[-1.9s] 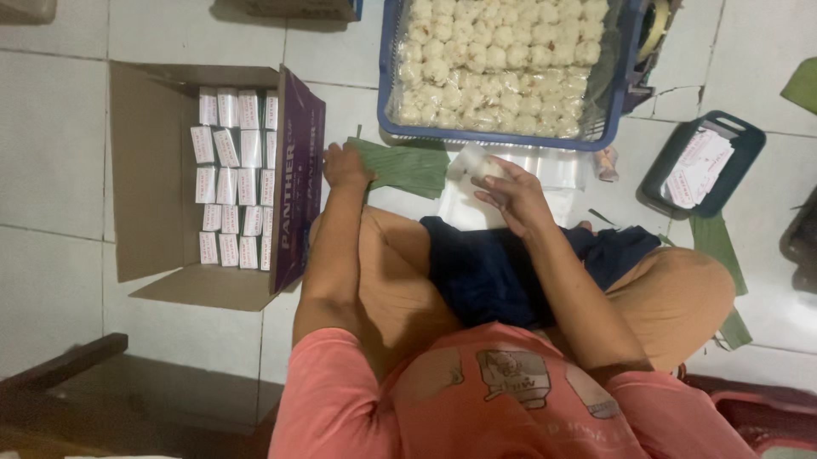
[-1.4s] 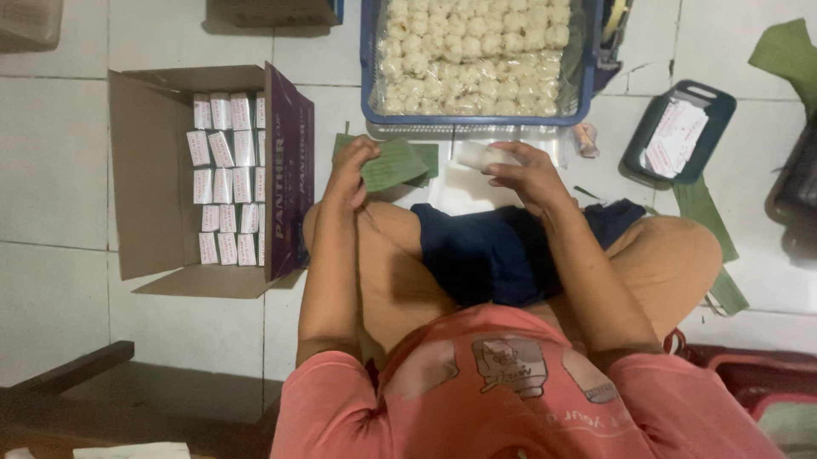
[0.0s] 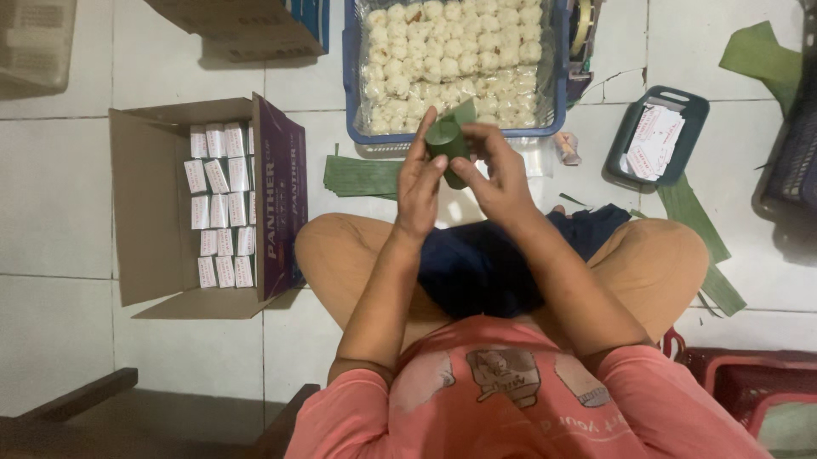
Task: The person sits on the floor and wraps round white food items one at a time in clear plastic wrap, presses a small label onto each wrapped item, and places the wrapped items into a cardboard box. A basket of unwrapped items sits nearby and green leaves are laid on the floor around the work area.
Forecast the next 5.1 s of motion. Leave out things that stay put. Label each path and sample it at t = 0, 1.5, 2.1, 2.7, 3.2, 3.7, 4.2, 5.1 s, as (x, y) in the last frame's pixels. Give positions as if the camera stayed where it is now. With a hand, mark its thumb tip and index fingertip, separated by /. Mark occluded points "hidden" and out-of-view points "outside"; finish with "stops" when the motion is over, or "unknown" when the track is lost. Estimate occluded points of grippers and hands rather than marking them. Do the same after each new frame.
green banana leaf wrapper: (449, 143) (488, 154) (476, 158) (476, 176) (488, 155) (461, 155) (434, 164) (451, 149)
small white printed label: hidden hidden hidden hidden (654, 137) (557, 173) (456, 165) (462, 146)
left hand: (443, 159)/(432, 109) (443, 146)/(442, 145) (463, 164)/(454, 145) (486, 174)/(476, 153) (494, 149)/(486, 128) (468, 151)/(453, 126) (451, 166)/(429, 133) (460, 161)/(445, 120)
right hand: (455, 164)/(460, 132) (487, 148)/(496, 138) (491, 161)/(500, 151) (498, 177)/(499, 170) (656, 136)/(661, 138) (573, 161)/(564, 151) (467, 163)/(472, 150) (470, 181)/(468, 134)

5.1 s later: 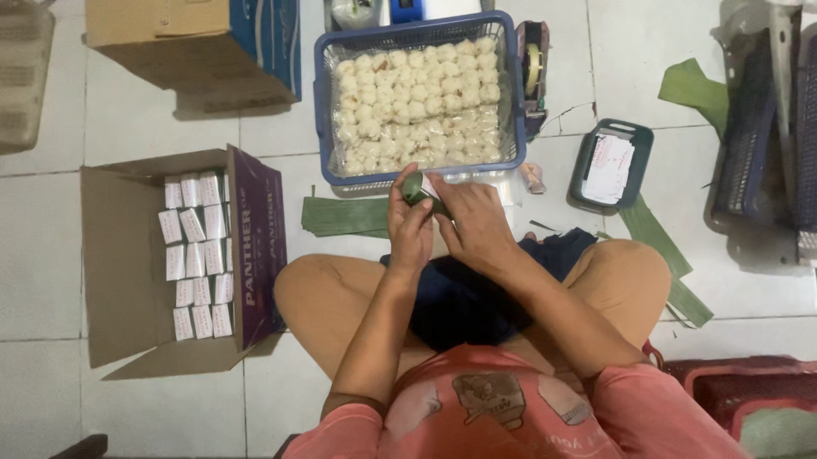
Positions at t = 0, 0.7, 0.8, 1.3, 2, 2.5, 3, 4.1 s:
green banana leaf wrapper: (420, 191) (476, 185) (479, 180) (479, 165) (469, 178) (425, 213) (209, 257) hidden
small white printed label: (430, 187) hidden hidden hidden (468, 172) (426, 207) (209, 257) hidden
left hand: (429, 201)/(413, 163) (461, 176)/(461, 171) (462, 172)/(462, 167) (469, 178)/(462, 168) (459, 192)/(454, 185) (418, 238)/(399, 210) (199, 267)/(195, 252) (241, 220)/(240, 217)
right hand: (440, 220)/(434, 177) (556, 102)/(555, 100) (540, 100)/(538, 106) (541, 118)/(543, 115) (475, 187)/(496, 155) (441, 214)/(432, 189) (240, 285)/(221, 245) (374, 265)/(368, 256)

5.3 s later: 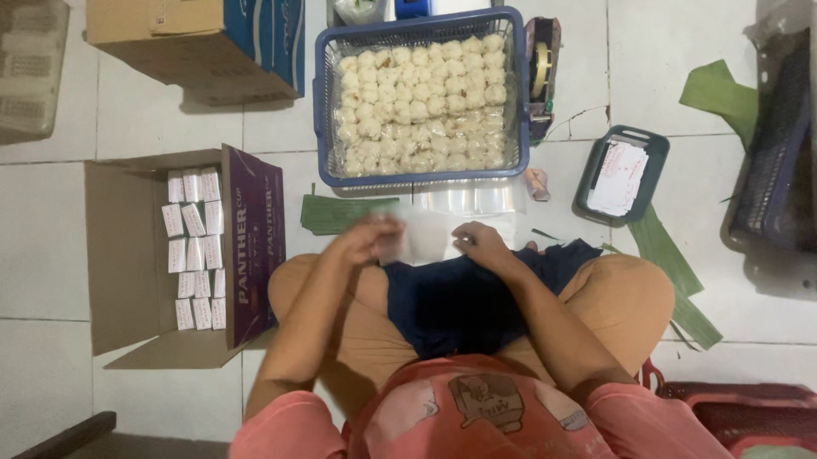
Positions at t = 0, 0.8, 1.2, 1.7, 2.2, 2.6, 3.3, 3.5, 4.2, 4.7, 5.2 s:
clear plastic sheet: (425, 236) (379, 100) (375, 116) (392, 147) (448, 206) (437, 223) (425, 210) (433, 205) (413, 217) (408, 231) (451, 227)
round white food item: hidden hidden (371, 120) (400, 144) (446, 203) (428, 227) (411, 215) (424, 214) (418, 218) (411, 229) (456, 225)
left hand: (399, 226)/(398, 225) (380, 136)/(375, 124) (369, 136)/(373, 128) (407, 137)/(409, 130) (419, 205)/(428, 187) (402, 214)/(432, 185) (426, 217)/(407, 189) (437, 220)/(426, 187) (395, 210)/(421, 199) (326, 223)/(308, 195) (325, 211)/(315, 200)
right hand: (456, 243)/(455, 231) (458, 232)/(457, 224) (457, 234)/(457, 226) (462, 219)/(464, 215) (440, 220)/(445, 189) (424, 238)/(430, 211) (446, 220)/(459, 195) (429, 238)/(443, 205) (419, 233)/(422, 209) (426, 237)/(421, 221) (464, 223)/(469, 209)

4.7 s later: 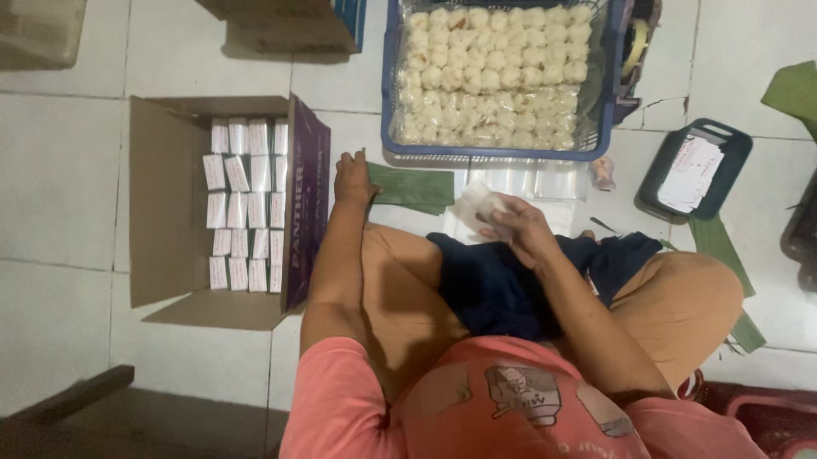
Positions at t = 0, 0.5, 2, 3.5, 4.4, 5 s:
clear plastic sheet: (479, 207) (522, 207) hidden hidden hidden hidden
round white food item: (480, 205) (527, 206) hidden hidden hidden hidden
green banana leaf wrapper: (408, 187) (398, 180) (549, 180) (538, 175) (538, 180) (526, 198)
left hand: (379, 190)/(364, 158) (386, 177)/(375, 165) (537, 204)/(534, 157) (499, 160)/(488, 159) (527, 189)/(521, 169) (538, 193)/(527, 171)
right hand: (498, 214)/(491, 197) (539, 203)/(542, 190) (538, 216)/(565, 181) (542, 165)/(559, 152) (558, 188)/(566, 177) (550, 200)/(552, 188)

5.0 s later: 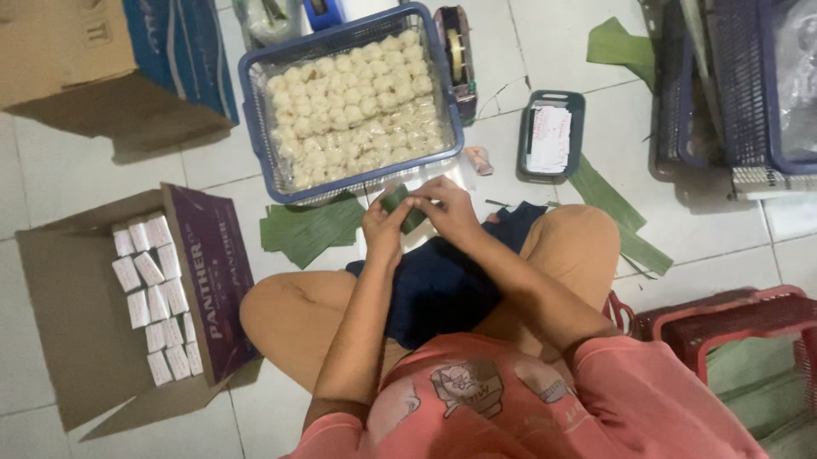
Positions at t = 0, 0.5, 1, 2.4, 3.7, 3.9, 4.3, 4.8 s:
green banana leaf wrapper: (403, 208) (400, 209) (390, 205) (356, 221) (401, 167) (399, 164) (396, 169) (392, 202)
small white printed label: hidden (550, 116) (547, 123) (364, 219) hidden hidden hidden hidden
left hand: (408, 200)/(397, 184) (403, 204)/(394, 188) (394, 196)/(386, 181) (370, 208)/(348, 189) (376, 166)/(376, 163) (382, 169)/(377, 165) (397, 187)/(392, 182) (396, 212)/(390, 205)
right hand: (418, 203)/(417, 193) (540, 116)/(555, 117) (554, 116)/(557, 110) (380, 207)/(375, 192) (461, 86)/(461, 89) (466, 98)/(470, 94) (462, 121)/(460, 114) (408, 205)/(398, 183)

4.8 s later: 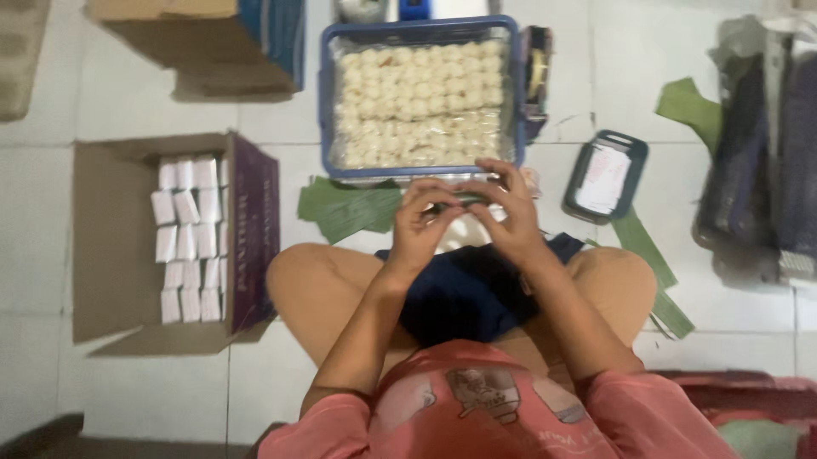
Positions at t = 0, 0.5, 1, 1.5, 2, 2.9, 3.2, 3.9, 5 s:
green banana leaf wrapper: (460, 200) (355, 223) (195, 283) hidden hidden hidden hidden hidden hidden
small white printed label: hidden (355, 219) (195, 283) hidden hidden hidden hidden hidden hidden
clear plastic sheet: hidden hidden hidden (422, 233) (441, 230) (434, 230) (363, 74) (381, 90) (353, 78)
left hand: (460, 211)/(457, 202) (348, 227)/(340, 207) (214, 277)/(188, 273) (215, 208)/(203, 206) (426, 232)/(409, 225) (422, 225)/(417, 224) (309, 78)/(290, 71) (352, 77)/(367, 73) (366, 116)/(367, 113)
right hand: (473, 207)/(472, 183) (372, 258)/(355, 190) (363, 229)/(359, 187) (458, 199)/(461, 188) (463, 234)/(462, 227) (450, 240)/(449, 230) (452, 233)/(452, 226) stops

